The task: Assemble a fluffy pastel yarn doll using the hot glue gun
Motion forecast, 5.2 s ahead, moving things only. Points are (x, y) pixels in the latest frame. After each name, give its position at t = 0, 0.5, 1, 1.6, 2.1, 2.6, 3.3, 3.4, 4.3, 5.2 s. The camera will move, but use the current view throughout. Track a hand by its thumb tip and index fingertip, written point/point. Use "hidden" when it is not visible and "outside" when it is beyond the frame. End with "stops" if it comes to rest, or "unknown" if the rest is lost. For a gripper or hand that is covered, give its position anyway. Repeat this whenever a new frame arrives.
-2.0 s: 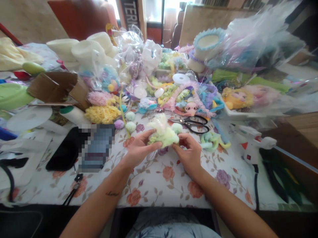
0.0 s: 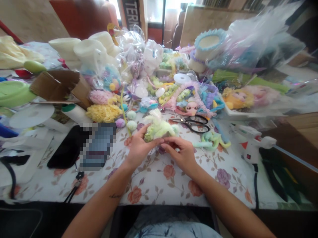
right hand: (163, 144)/(162, 143) (167, 143)/(163, 148) (169, 143)/(166, 149) (168, 143)/(164, 148) (169, 144)/(168, 147) (165, 141)/(162, 145) (167, 140)/(165, 144) (165, 141)/(162, 144) (170, 140)/(168, 145) (164, 142)/(162, 146)

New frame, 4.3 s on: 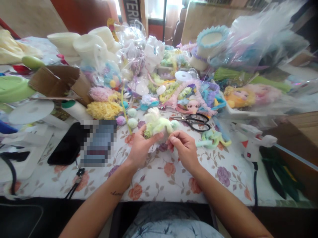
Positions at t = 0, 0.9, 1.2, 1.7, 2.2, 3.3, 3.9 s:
fluffy pale green yarn doll: (157, 126) (157, 126) (157, 126) (159, 127) (163, 132) (160, 132) (162, 134)
left hand: (165, 133)/(158, 126) (164, 132)/(155, 122) (163, 132)/(155, 122) (159, 135)/(155, 122) (164, 141)/(163, 129) (163, 134)/(160, 124) (158, 127)/(162, 127)
right hand: (171, 137)/(169, 143) (165, 139)/(163, 143) (170, 134)/(169, 138) (177, 138)/(174, 136) (170, 142)/(165, 145) (174, 134)/(175, 127) (169, 136)/(170, 126)

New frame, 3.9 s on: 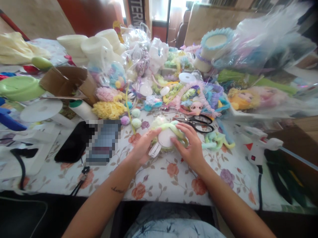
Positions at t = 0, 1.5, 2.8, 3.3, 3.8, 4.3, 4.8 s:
fluffy pale green yarn doll: (166, 135) (158, 128) stops
white hot glue gun: (258, 143) hidden (181, 139) stops
left hand: (163, 127)/(166, 128) (149, 122)/(153, 120) (150, 123)/(149, 123) stops

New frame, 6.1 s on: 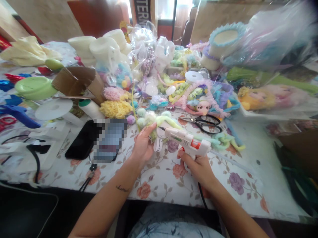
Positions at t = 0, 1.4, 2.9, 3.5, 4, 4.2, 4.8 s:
fluffy pale green yarn doll: (161, 128) (162, 128) (173, 133) (175, 136) stops
white hot glue gun: (190, 141) (287, 147) (278, 146) stops
left hand: (157, 123)/(157, 123) (156, 124)/(157, 118) (164, 129)/(170, 125) (167, 128)/(172, 127) (170, 129)/(173, 132) (170, 129)/(168, 137) (171, 130)/(163, 141)
right hand: (179, 151)/(182, 160) (259, 148)/(254, 156) (179, 133)/(185, 120) (180, 135)/(185, 122) stops

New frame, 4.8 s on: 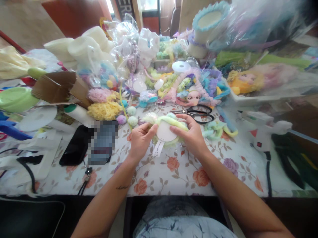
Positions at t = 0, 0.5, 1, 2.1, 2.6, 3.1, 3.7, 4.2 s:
left hand: (159, 124)/(153, 137) (153, 120)/(154, 132) (158, 123)/(157, 134) (158, 125)/(157, 133) (160, 126)/(155, 135) (153, 122)/(155, 132) (160, 126)/(157, 133) (154, 122)/(157, 127)

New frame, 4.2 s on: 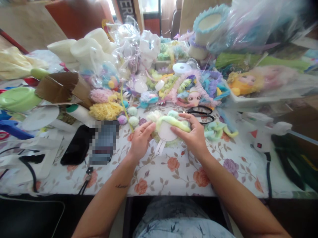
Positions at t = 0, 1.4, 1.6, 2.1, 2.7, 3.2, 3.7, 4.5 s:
fluffy pale green yarn doll: (167, 130) (166, 130) (166, 130) (163, 126) stops
white hot glue gun: (263, 127) (263, 127) (263, 127) (263, 127) (260, 124) (189, 135) stops
left hand: (155, 122)/(158, 127) (160, 123)/(164, 123) (159, 123)/(164, 122) (153, 120)/(156, 118) (155, 120)/(155, 119) (155, 121)/(155, 121) stops
right hand: (172, 127)/(178, 116) (170, 128)/(177, 117) (171, 127)/(178, 117) (254, 137)/(257, 134) (238, 132)/(234, 134) (180, 148)/(176, 155) (178, 148)/(177, 158) (178, 147)/(179, 159)

